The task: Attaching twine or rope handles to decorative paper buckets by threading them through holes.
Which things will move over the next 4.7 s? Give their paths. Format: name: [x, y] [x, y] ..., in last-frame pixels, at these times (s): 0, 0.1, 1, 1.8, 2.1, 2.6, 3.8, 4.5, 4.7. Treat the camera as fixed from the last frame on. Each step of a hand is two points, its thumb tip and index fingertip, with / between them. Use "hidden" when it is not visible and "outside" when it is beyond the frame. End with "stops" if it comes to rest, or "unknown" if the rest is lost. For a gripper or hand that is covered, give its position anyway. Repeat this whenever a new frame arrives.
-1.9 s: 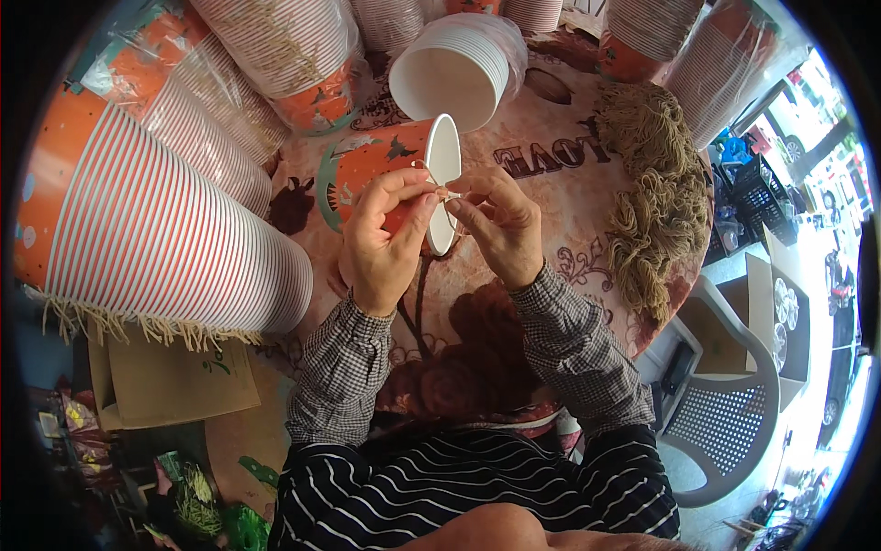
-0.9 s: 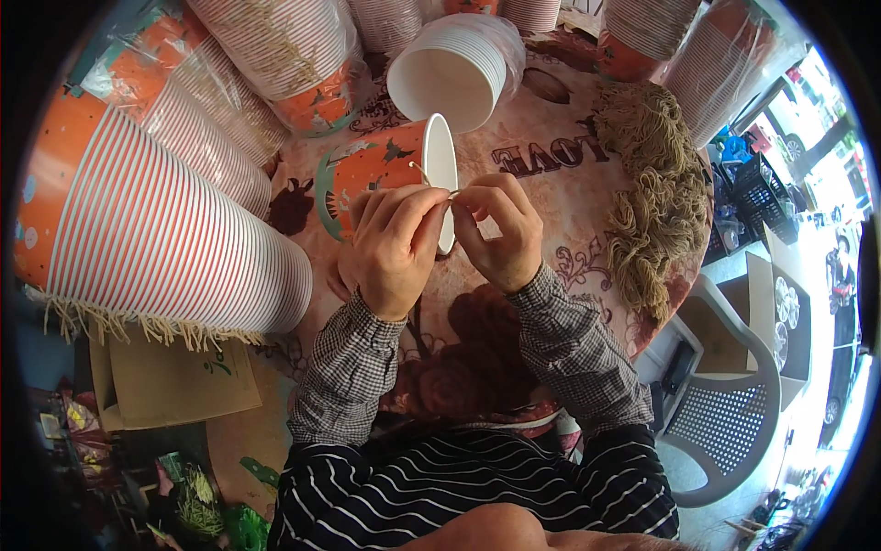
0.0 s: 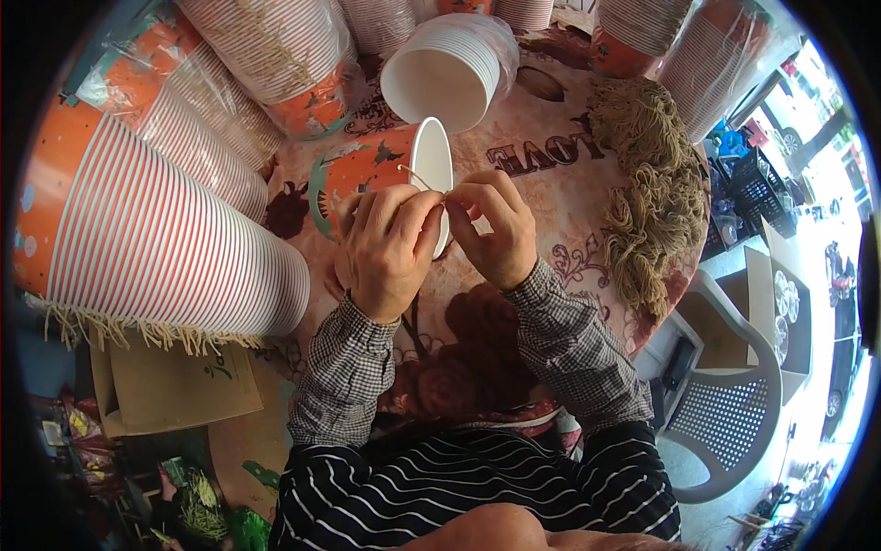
orange paper bucket: [379, 172] [380, 172] [364, 167] [359, 157] [365, 159] [362, 155] [362, 154] stops
left hand: [435, 207]/[437, 195] [434, 208]/[437, 196] [437, 210]/[436, 201] [429, 205]/[420, 203] [426, 204]/[418, 203] [418, 202]/[416, 201] [421, 205]/[420, 198] [410, 201]/[410, 196] [408, 202]/[413, 193]
right hand: [453, 207]/[457, 194] [453, 208]/[458, 195] [445, 212]/[447, 201] [436, 215]/[426, 192] [449, 198]/[446, 185] [441, 211]/[440, 201] [441, 209]/[442, 199] [442, 215]/[439, 206] [438, 216]/[437, 207]

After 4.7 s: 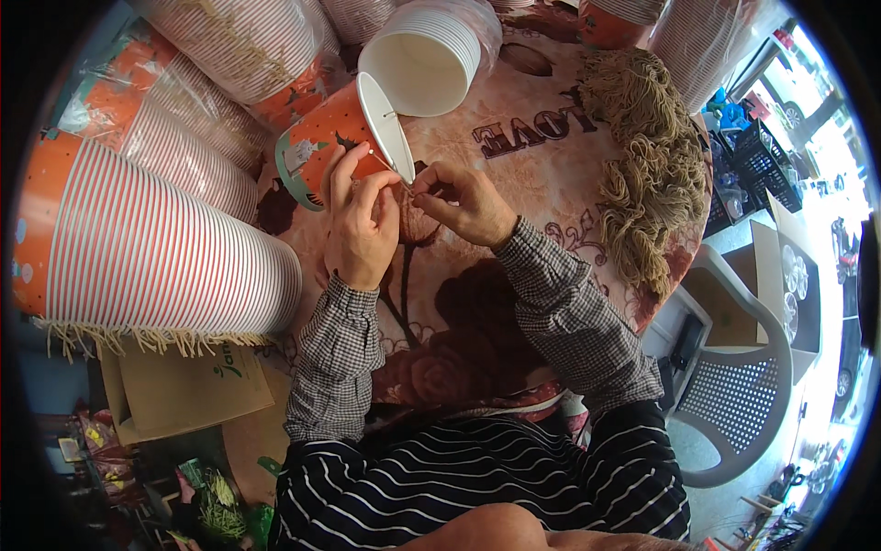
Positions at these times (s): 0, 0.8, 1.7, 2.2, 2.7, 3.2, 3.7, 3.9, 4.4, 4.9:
left hand: [389, 189]/[393, 179] [393, 188]/[387, 181] [402, 194]/[395, 188] [403, 194]/[406, 182] [388, 184]/[385, 179] [396, 186]/[394, 180] [408, 192]/[406, 177] [407, 191]/[406, 179] [412, 194]/[409, 185] [412, 197]/[407, 191]
right hand: [422, 201]/[421, 192] [426, 189]/[423, 186] [427, 182]/[424, 181] [429, 178]/[427, 177] [426, 182]/[425, 183] [430, 176]/[431, 178] [431, 184]/[431, 183] [431, 181]/[429, 179] [427, 192]/[426, 184] [431, 184]/[433, 181]

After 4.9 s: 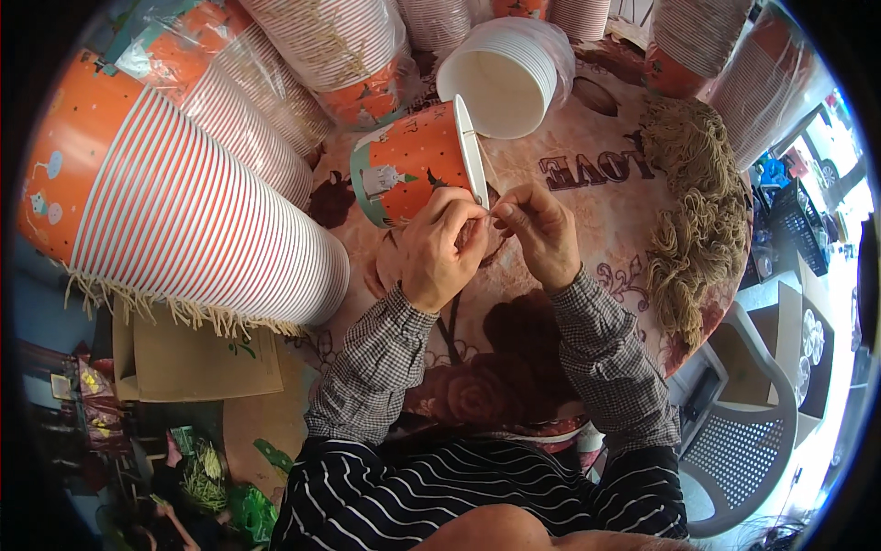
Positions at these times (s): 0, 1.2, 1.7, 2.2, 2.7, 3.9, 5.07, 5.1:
orange paper bucket: [418, 163] [465, 185] [451, 193] [480, 206] [500, 171] [518, 172] [503, 183] [501, 183]
piece of twine: [490, 211] [488, 191] [451, 173] [465, 175] [486, 173] [563, 167] [540, 118] [539, 118]
left hand: [481, 217]/[478, 211] [431, 200]/[423, 190] [353, 177]/[350, 171] [401, 198]/[400, 188] [449, 227]/[444, 216] [493, 237]/[491, 226] [484, 225]/[473, 210] [485, 225]/[474, 209]
right hand: [501, 208]/[502, 205] [557, 192]/[564, 186] [549, 188]/[559, 173] [591, 184]/[589, 155] [522, 248]/[522, 218] [507, 237]/[511, 214] [570, 182]/[563, 167] [570, 181]/[563, 165]

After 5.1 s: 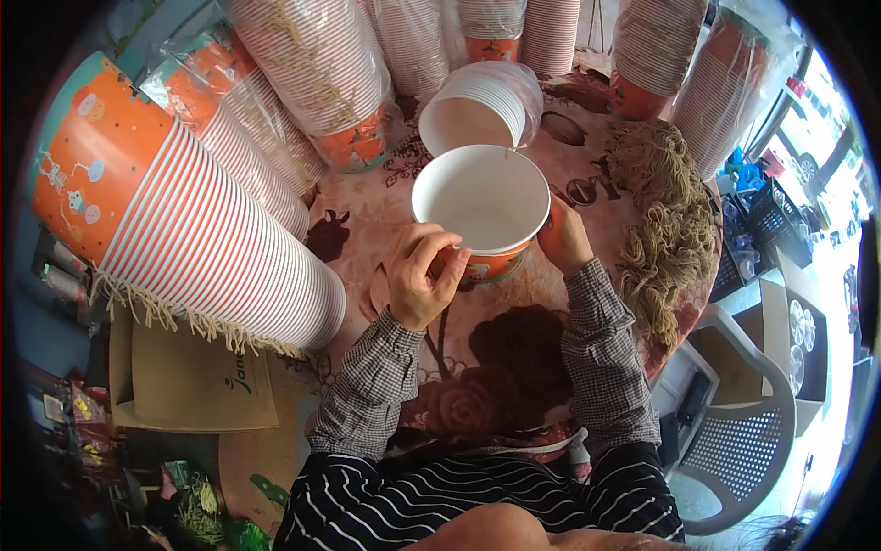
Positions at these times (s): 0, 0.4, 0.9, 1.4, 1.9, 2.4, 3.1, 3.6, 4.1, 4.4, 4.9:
orange paper bucket: [480, 215] [481, 209] [468, 193] hidden [97, 138] [87, 147] [97, 146] [95, 153] stops
piece of twine: [508, 154] [511, 153] [356, 167] [197, 211] [106, 257] hidden hidden hidden hidden hidden hidden
orange paper bucket: [467, 121] [467, 121] [467, 121] [467, 121] [467, 121] [467, 121] [467, 121] [467, 121] [463, 134] [471, 135] [459, 142]
left hand: [466, 250]/[456, 237] [463, 246]/[466, 230] [396, 218]/[383, 215] unknown
right hand: [542, 209]/[535, 195] [540, 209]/[534, 193] [547, 192]/[549, 176] [530, 203]/[534, 189] [527, 203]/[531, 190] [526, 203]/[530, 191] [529, 204]/[529, 194] [531, 208]/[534, 196] [527, 216]/[531, 200] [520, 218]/[523, 202] [516, 220]/[522, 204]

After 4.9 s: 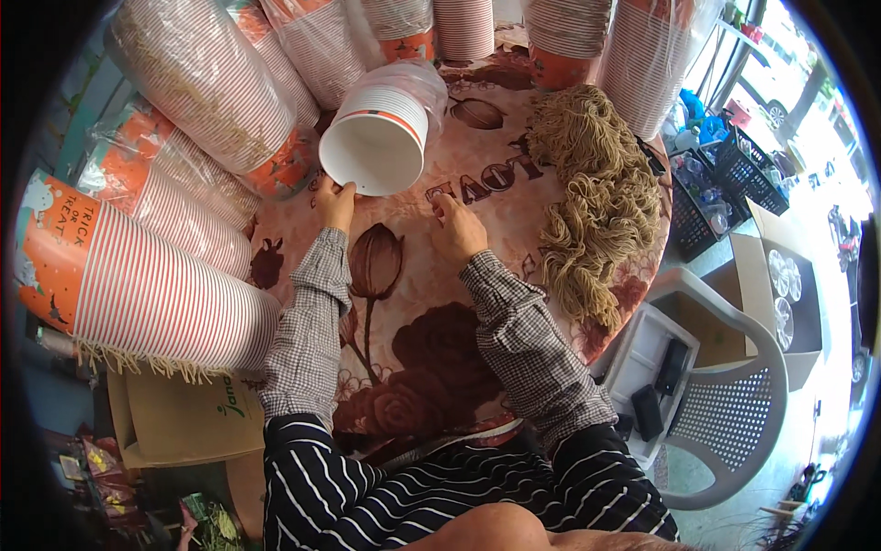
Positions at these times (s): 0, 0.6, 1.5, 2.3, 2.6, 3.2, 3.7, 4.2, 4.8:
orange paper bucket: [372, 152] [397, 150] [302, 213] [317, 215] stops
piece of twine: hidden hidden [569, 182] [379, 254] [394, 243] [400, 246] [400, 230] [382, 249] [403, 243]
short stack of buckets in plastic sleeve: [392, 99] [406, 94] [395, 125] stops
left hand: [355, 180]/[349, 169] [374, 180]/[369, 172] [311, 254]/[283, 248] [367, 270]/[364, 254] [386, 238]/[389, 228] [400, 247]/[407, 248] [374, 242]/[385, 244] [369, 239]/[379, 243] [386, 242]/[394, 247]
right hand: [434, 218]/[440, 202] [445, 201]/[459, 168] [573, 180]/[589, 191] [384, 247]/[386, 247] [397, 239]/[398, 239] [402, 240]/[399, 233] [447, 197]/[450, 190] [508, 165]/[516, 157] [414, 242]/[417, 238]

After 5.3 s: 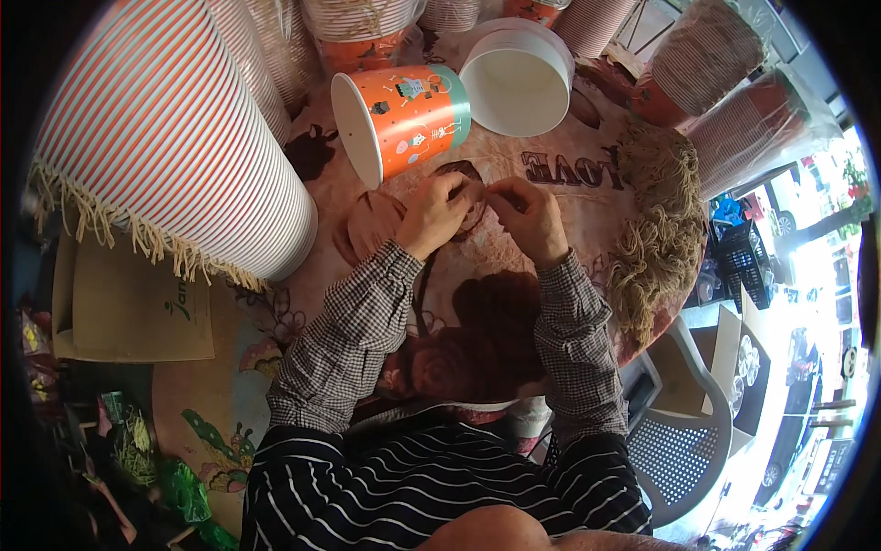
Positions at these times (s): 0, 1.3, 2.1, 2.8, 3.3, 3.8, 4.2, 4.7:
orange paper bucket: [399, 121] [399, 121] [399, 121] [402, 118] [442, 131] [435, 136] [399, 157] [434, 123]
piece of twine: [480, 193] [487, 190] [490, 190] [514, 193] [543, 160] [515, 170] [483, 193] [523, 178]
left hand: [482, 179]/[477, 191] [479, 171]/[469, 200] [476, 194]/[477, 176] [356, 116]/[346, 105] [455, 195]/[458, 170] [437, 150]/[432, 126] [453, 170]/[450, 156] [451, 194]/[446, 175]
right hand: [493, 200]/[494, 193] [498, 196]/[500, 190] [499, 197]/[502, 191] [523, 178]/[521, 179] [558, 164]/[552, 164] [522, 174]/[520, 178] [490, 197]/[489, 199] [529, 179]/[524, 179]

